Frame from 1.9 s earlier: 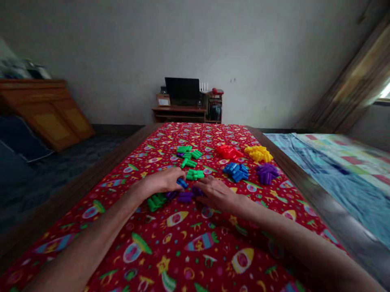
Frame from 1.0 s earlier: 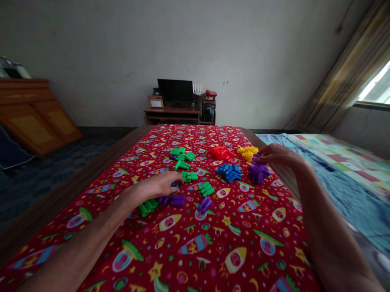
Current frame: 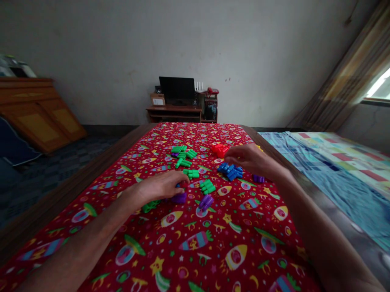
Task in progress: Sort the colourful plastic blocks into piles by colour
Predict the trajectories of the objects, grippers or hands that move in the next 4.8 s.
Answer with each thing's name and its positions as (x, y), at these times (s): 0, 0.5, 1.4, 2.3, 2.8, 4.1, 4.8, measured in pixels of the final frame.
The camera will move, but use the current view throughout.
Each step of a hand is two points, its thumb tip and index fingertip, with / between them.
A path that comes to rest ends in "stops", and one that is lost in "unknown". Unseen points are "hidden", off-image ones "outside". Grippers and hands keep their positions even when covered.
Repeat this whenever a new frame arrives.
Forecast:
purple plastic block: (206, 203) (209, 180) hidden hidden hidden hidden hidden
purple plastic block: (179, 198) (185, 192) (199, 169) (267, 173) hidden hidden hidden
purple plastic block: (165, 195) (165, 195) (165, 195) (165, 195) (165, 195) (266, 165) hidden
left hand: (181, 190)/(186, 186) (182, 197)/(185, 192) (200, 175)/(201, 172) (192, 165)/(197, 165) (167, 177)/(172, 170) (165, 168)/(169, 169) (163, 168)/(169, 168)
right hand: (229, 162)/(228, 166) (213, 183)/(207, 184) (251, 152)/(249, 158) (268, 177)/(266, 175) (267, 172)/(269, 178) (266, 162)/(269, 169) (174, 155)/(172, 156)

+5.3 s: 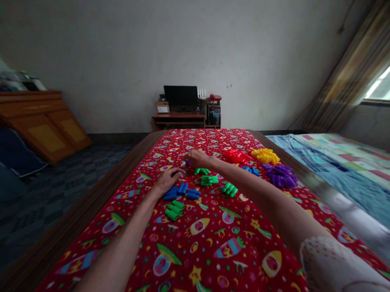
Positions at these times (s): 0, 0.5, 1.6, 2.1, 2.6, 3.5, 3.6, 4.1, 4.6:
purple plastic block: (188, 163) hidden (268, 167) hidden hidden hidden hidden hidden hidden

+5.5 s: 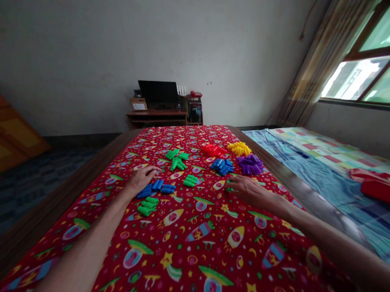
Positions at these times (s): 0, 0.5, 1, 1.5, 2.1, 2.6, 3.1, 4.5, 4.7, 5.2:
green plastic block: (232, 187) (234, 188) (237, 190) (239, 191) (239, 191) (239, 191) (239, 191) hidden hidden hidden
green plastic block: (191, 181) (191, 181) (229, 183) (233, 184) (233, 184) (233, 184) (233, 184) (233, 184) (233, 184) hidden
green plastic block: (148, 206) (148, 206) (148, 206) (148, 206) (191, 200) (243, 184) hidden hidden hidden hidden
right hand: (233, 192)/(225, 190) (192, 188)/(188, 183) (225, 187)/(220, 185) (182, 200)/(183, 203) (184, 207)/(184, 204) (244, 183)/(238, 179) (195, 163)/(196, 166) (248, 180)/(242, 178) (248, 182)/(242, 178) (175, 170)/(174, 168)

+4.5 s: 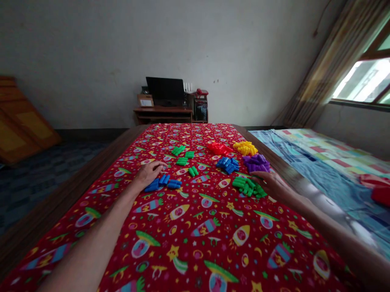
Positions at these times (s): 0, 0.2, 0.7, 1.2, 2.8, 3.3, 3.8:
green plastic block: (182, 161) (182, 161) (182, 161) (183, 168) (233, 177) (239, 184) hidden
right hand: (254, 180)/(249, 178) (255, 182)/(248, 178) (182, 166)/(180, 164) (180, 173)/(180, 169) (227, 185)/(222, 175) (227, 172)/(224, 170) (186, 161)/(184, 162)

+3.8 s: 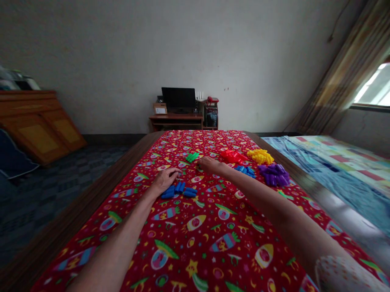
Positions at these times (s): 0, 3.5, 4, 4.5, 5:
green plastic block: (193, 157) (192, 167) (278, 182) (276, 197) hidden
right hand: (200, 168)/(198, 168) (193, 169)/(189, 167) (277, 188)/(273, 183) (275, 187)/(266, 181) (184, 198)/(185, 195)

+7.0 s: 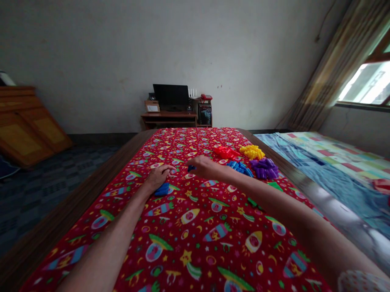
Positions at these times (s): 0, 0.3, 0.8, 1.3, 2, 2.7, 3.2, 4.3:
blue plastic block: (191, 168) (238, 167) (238, 167) hidden hidden hidden hidden hidden
blue plastic block: (162, 190) (162, 190) (162, 190) (162, 190) (238, 157) (239, 166) hidden hidden
right hand: (194, 171)/(191, 171) (234, 155)/(231, 156) (233, 157)/(238, 162) (171, 188)/(171, 187) (234, 158)/(231, 148) (241, 155)/(237, 151) unknown

